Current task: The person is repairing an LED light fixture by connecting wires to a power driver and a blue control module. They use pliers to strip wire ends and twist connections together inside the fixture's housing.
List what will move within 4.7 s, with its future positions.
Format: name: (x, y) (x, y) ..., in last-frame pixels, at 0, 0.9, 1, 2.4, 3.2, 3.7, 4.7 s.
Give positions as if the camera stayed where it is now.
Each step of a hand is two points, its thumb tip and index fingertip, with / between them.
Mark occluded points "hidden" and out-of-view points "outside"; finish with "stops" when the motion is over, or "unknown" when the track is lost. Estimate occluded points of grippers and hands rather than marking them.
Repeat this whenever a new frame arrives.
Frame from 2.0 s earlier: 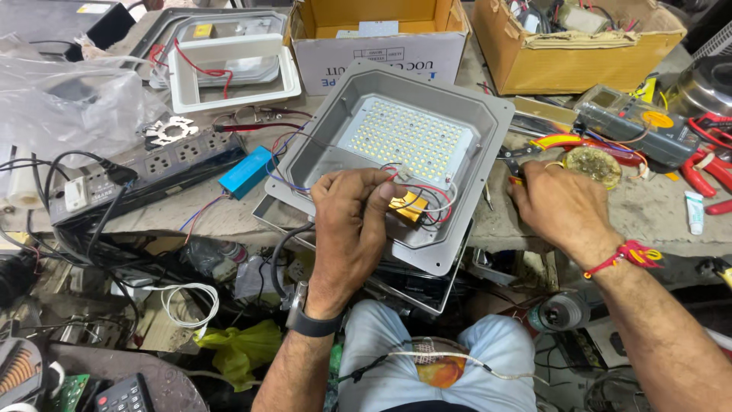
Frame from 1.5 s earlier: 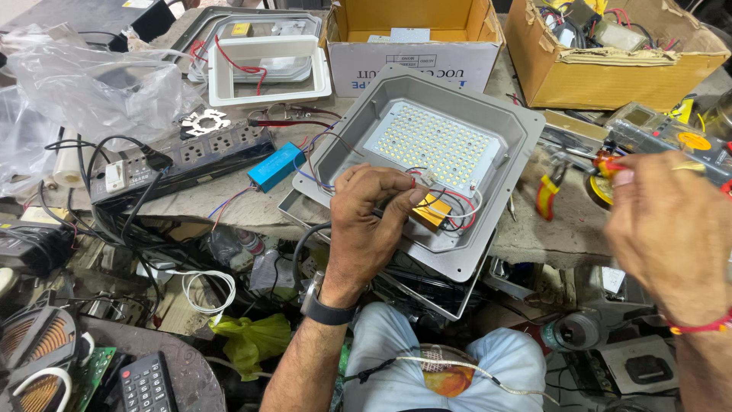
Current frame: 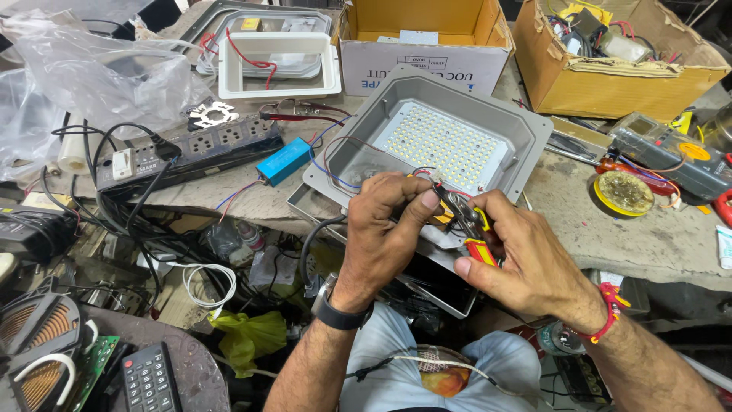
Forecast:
red and yellow pliers: (471, 231) (483, 223) (484, 223) (501, 233) stops
left hand: (434, 197)/(430, 192) (475, 217)/(417, 202) (474, 218)/(413, 204) (460, 191)/(462, 178) (456, 190)/(460, 176) (482, 233)/(463, 209) (455, 194)/(460, 206)
right hand: (463, 267)/(469, 216) (488, 250)/(460, 220) (487, 249)/(460, 218) (491, 257)/(497, 177) (479, 263)/(492, 200) (490, 285)/(483, 212) (495, 287)/(475, 232)

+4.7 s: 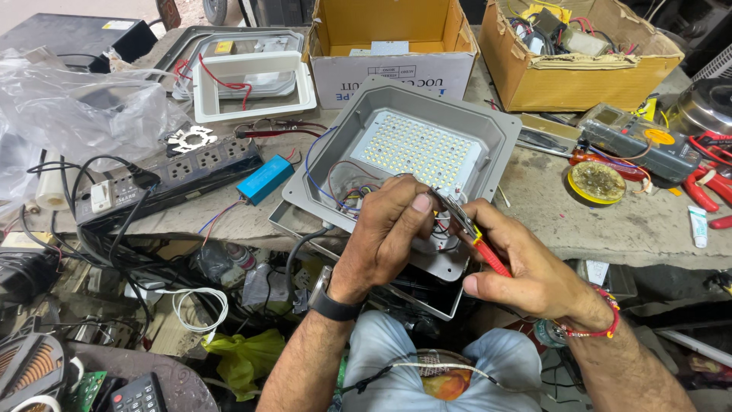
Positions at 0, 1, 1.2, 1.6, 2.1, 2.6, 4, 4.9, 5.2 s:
red and yellow pliers: (471, 235) (472, 234) (465, 236) (467, 239) (477, 237) (485, 237) (527, 184) stops
left hand: (424, 200)/(432, 211) (405, 185)/(416, 184) (409, 188)/(420, 187) (418, 191)/(429, 189) (468, 228)/(425, 217) (475, 224)/(422, 218) (395, 183)/(391, 174) (451, 217)/(461, 206) (456, 228)/(469, 217)
right hand: (473, 287)/(450, 235) (469, 292)/(448, 222) (465, 293)/(443, 231) (460, 289)/(447, 232) (476, 289)/(453, 231) (475, 284)/(462, 222) (406, 217)/(425, 212) (479, 229)/(482, 218) (479, 223)/(483, 214)

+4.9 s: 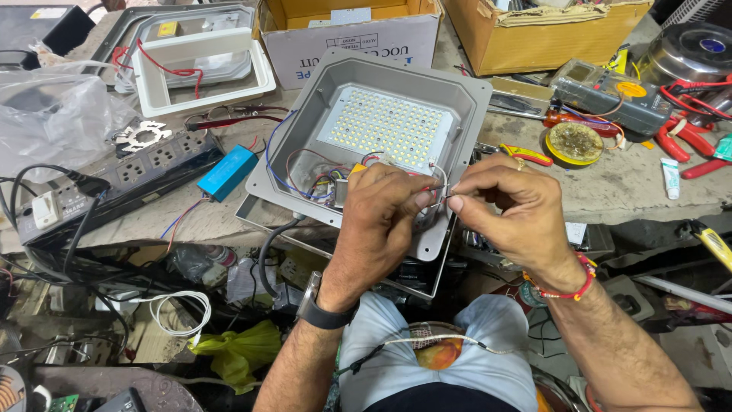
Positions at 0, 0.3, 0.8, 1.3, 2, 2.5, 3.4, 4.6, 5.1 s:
grey LED driver with wires: hidden hidden (361, 199) (377, 205) (376, 204) (382, 205) (384, 206) (383, 201) hidden
left hand: (426, 197)/(435, 185) (433, 208)/(445, 195) (452, 212)/(456, 198) (483, 204)/(484, 187) (480, 203)/(478, 190) (483, 207)/(483, 199) (479, 208)/(478, 198) (481, 203)/(479, 195) (472, 200)/(468, 183)
right hand: (456, 206)/(459, 195) (456, 200)/(460, 190) (471, 202)/(472, 201) (496, 192)/(503, 197) (503, 202)/(515, 174) (513, 206)/(497, 190) (503, 216)/(498, 198) (490, 205)/(494, 198) (500, 190)/(500, 179)

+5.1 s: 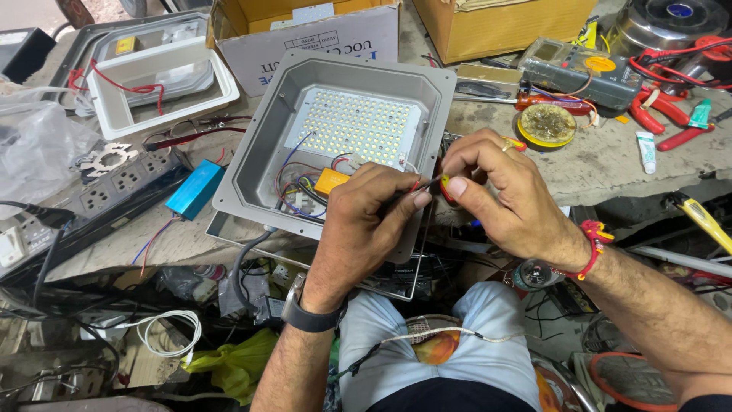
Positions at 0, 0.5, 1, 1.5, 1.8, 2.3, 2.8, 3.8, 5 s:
left hand: (425, 198)/(420, 181) (416, 194)/(412, 173) (409, 193)/(404, 182) (411, 202)/(412, 184) (420, 208)/(419, 189) (440, 192)/(444, 194) (442, 187)/(438, 187) (440, 190)/(434, 189) (434, 203)/(434, 190)
right hand: (452, 184)/(452, 173) (432, 184)/(444, 159) (407, 203)/(420, 176) (421, 196)/(430, 181) (426, 198)/(434, 189) (442, 199)/(454, 194) (449, 197)/(458, 194) (454, 195)/(460, 187) (450, 204)/(462, 195)

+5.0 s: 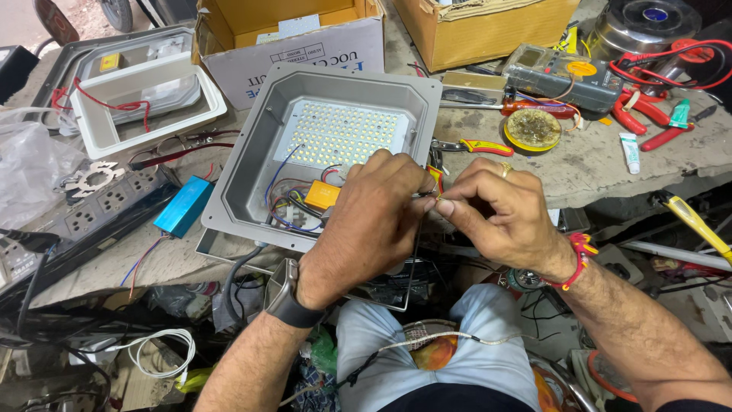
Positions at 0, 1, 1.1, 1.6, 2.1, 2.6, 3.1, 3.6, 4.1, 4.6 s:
grey LED driver with wires: hidden (325, 220) (325, 219) (321, 221) (323, 221) (322, 220) (353, 210) (343, 212) (328, 231) (342, 181)
left hand: (425, 207)/(425, 195) (431, 213)/(428, 204) (433, 215)/(429, 204) (421, 212)/(422, 197) (432, 214)/(424, 203) (410, 207)/(423, 193) (382, 234)/(357, 161) (340, 230)/(333, 171) (351, 249)/(296, 212) (356, 199)/(319, 161)
right hand: (442, 208)/(453, 199) (461, 210)/(445, 195) (457, 207)/(447, 196) (448, 193)/(444, 190) (445, 201)/(446, 190) (444, 196)/(445, 203) (444, 212)/(444, 194) (427, 223)/(429, 182) (391, 245)/(409, 209) (403, 244)/(420, 215)

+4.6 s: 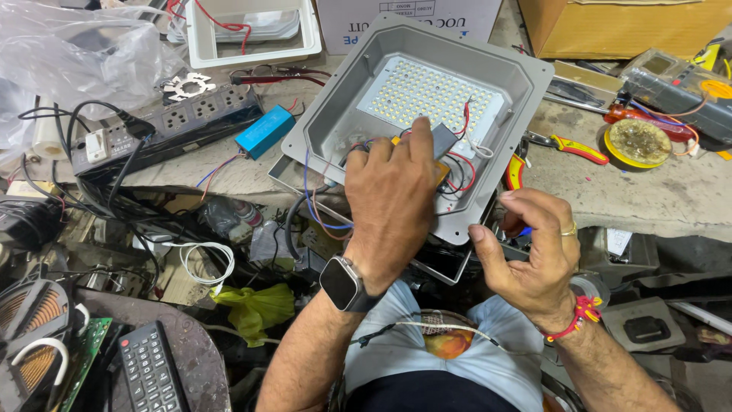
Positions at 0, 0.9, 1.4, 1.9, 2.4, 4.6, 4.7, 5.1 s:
grey LED driver with wires: (438, 142) (391, 165) (405, 158) (425, 170) (442, 193) hidden hidden hidden
left hand: (441, 166)/(419, 117) (319, 173)/(202, 154) (446, 306)/(453, 273) (513, 318)/(529, 290) (497, 334)/(459, 301) (286, 319)/(281, 306) (213, 317)/(199, 303) (164, 319)/(139, 313)
right hand: (476, 224)/(508, 198) (505, 240)/(535, 221) (513, 251)/(540, 230) (616, 274)/(583, 252) (538, 308)/(533, 295) unknown

